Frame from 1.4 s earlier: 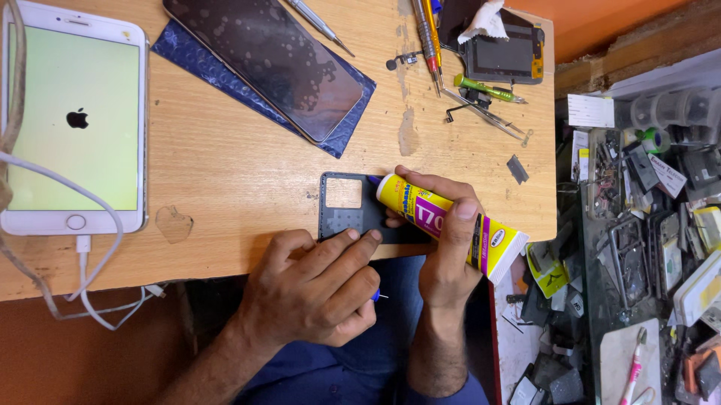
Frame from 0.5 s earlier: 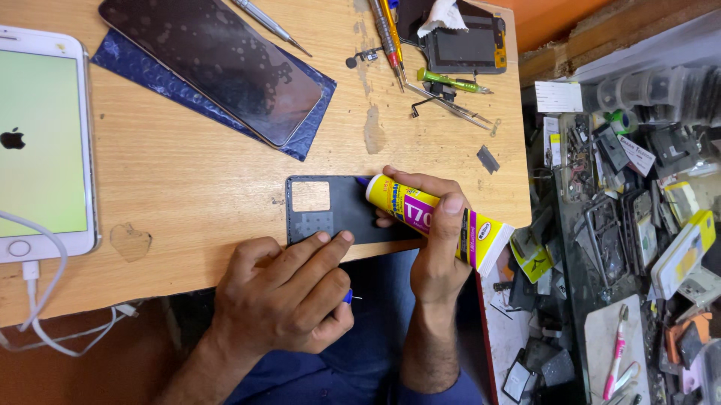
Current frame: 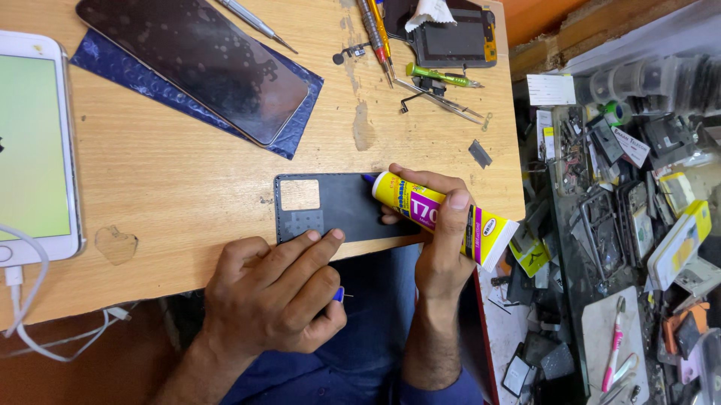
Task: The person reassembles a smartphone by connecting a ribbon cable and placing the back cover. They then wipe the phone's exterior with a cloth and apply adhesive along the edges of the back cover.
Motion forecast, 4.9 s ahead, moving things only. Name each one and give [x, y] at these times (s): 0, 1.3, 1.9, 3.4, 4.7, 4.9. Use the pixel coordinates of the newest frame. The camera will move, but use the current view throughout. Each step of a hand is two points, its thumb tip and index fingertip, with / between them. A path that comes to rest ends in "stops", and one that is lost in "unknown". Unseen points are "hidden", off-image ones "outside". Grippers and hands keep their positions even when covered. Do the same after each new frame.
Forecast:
yellow and purple glue tube: [437, 214] [475, 212] [483, 213] [492, 230] [490, 251] [490, 255]
blue glue cap with pin: [338, 295] [339, 291] [334, 291] [332, 288] [330, 282] [330, 282]
left hand: [333, 285]/[319, 283] [336, 278]/[319, 278] [335, 276]/[318, 277] [337, 274]/[317, 272] [338, 267]/[317, 270] [338, 267]/[317, 269]
right hand: [464, 194]/[413, 178] [504, 192]/[449, 175] [513, 194]/[458, 175] [523, 212]/[469, 191] [521, 241]/[467, 214] [520, 245]/[468, 218]

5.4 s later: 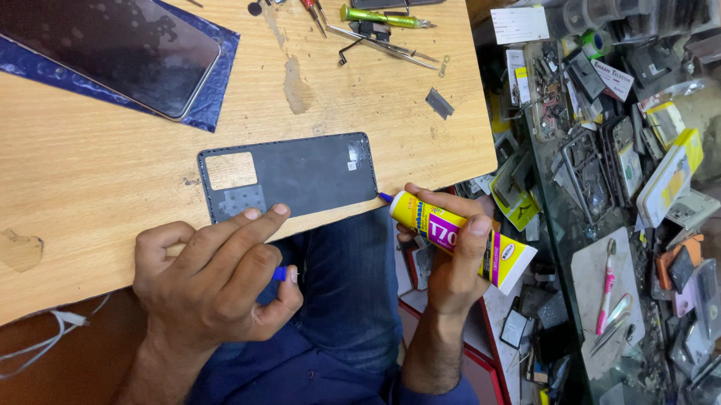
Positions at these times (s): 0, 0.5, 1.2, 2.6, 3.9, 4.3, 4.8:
yellow and purple glue tube: [455, 235] [474, 231] [314, 285] [332, 274] [377, 259] [388, 253] [406, 249]
blue glue cap with pin: [278, 273] [255, 287] [164, 142] [178, 153] [187, 146] stops
left hand: [287, 257]/[264, 264] [276, 279]/[248, 278] [206, 210]/[144, 147] [214, 216]/[156, 159] [230, 206]/[177, 149] [229, 208]/[181, 150] [233, 207]/[183, 148]
right hand: [484, 220]/[430, 194] [523, 221]/[464, 205] [327, 273]/[285, 238] [351, 262]/[307, 231] [403, 249]/[354, 219] [416, 244]/[365, 216] [431, 238]/[383, 211]

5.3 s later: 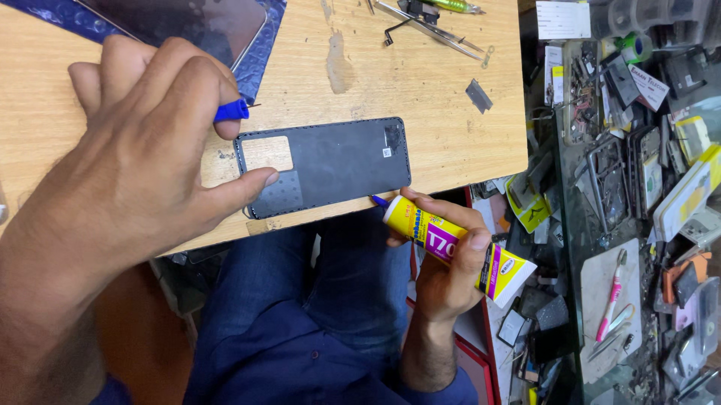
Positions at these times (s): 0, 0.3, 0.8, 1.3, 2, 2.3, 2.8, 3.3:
yellow and purple glue tube: [453, 245] [460, 245] [471, 243] [479, 240] [529, 230] [540, 242] [479, 312] [491, 332]
blue glue cap with pin: [232, 110] [233, 111] [229, 111] [226, 109] [215, 101] [124, 62] [429, 348] [442, 363]
left hand: [272, 184]/[232, 121] [273, 186]/[235, 107] [270, 187]/[231, 105] [267, 186]/[227, 110] [273, 169]/[217, 112] [225, 108]/[154, 62] [437, 354]/[440, 335] [447, 370]/[452, 353]
right hand: [486, 238]/[433, 203] [493, 238]/[439, 203] [505, 235]/[450, 200] [513, 233]/[460, 196] [582, 241]/[537, 199] [550, 270]/[536, 227] [482, 330]/[461, 280] [494, 353]/[470, 299]

